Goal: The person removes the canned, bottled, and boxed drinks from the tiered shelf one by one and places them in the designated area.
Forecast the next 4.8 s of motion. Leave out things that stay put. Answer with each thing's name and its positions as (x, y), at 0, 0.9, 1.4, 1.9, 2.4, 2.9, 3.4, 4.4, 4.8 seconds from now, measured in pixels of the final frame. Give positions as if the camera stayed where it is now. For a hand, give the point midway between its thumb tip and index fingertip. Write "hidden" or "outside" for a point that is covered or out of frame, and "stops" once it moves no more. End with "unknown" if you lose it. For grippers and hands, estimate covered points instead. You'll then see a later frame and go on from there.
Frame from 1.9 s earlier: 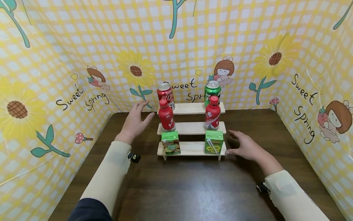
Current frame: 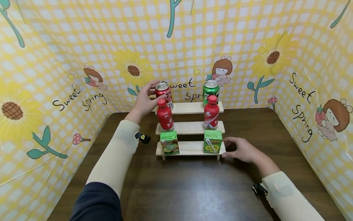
red cola can: (164, 95) (164, 95) (159, 93) (145, 96) (134, 107) (131, 118) (132, 126) (132, 133) (132, 133)
left hand: (156, 89) (158, 89) (153, 86) (138, 88) (127, 99) (124, 111) (125, 119) (125, 126) (126, 127)

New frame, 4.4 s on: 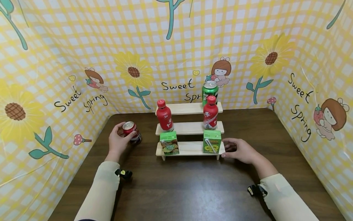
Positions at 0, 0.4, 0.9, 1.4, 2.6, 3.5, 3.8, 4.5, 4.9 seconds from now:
left hand: (126, 126) (126, 127) (126, 128) (125, 128) (123, 109) (150, 88) (167, 85) (192, 82) (200, 82)

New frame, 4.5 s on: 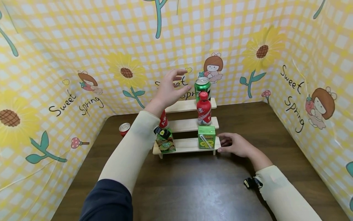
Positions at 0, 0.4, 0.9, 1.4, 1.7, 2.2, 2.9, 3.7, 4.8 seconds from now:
green soda can: (202, 88) (202, 88) (202, 88) (203, 89) (203, 89) (203, 89) (200, 87) (187, 81) (158, 87)
left hand: (183, 79) (191, 79) (198, 78) (201, 79) (201, 82) (200, 83) (197, 81) (183, 71) (152, 78)

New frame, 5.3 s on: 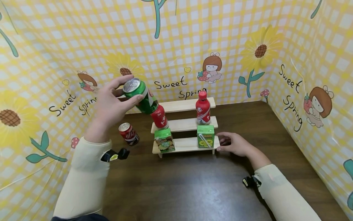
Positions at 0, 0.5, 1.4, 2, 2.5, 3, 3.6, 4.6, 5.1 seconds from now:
green soda can: (141, 96) (121, 112) (118, 135) (119, 144) (120, 148) stops
left hand: (134, 87) (117, 102) (115, 128) (115, 136) (117, 140) stops

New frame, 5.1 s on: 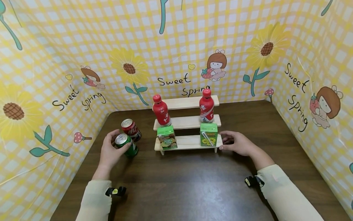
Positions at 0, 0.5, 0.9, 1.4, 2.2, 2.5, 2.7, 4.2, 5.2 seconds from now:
green soda can: (127, 145) (119, 141) stops
red drink bottle: (161, 110) (161, 110) (161, 110) (161, 110) (161, 110) (161, 110) (161, 111) (146, 118) (140, 134)
left hand: (120, 136) (123, 126) (132, 119) (141, 111) (153, 105) (156, 105) (158, 106) (141, 113) (136, 129)

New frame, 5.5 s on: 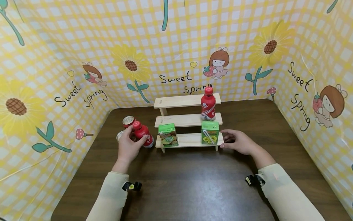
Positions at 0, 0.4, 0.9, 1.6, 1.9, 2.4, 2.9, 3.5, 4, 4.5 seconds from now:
left hand: (139, 130) (140, 132) (139, 132) (139, 132) (139, 133) (138, 132) (137, 130) (135, 124) (137, 116) (144, 111)

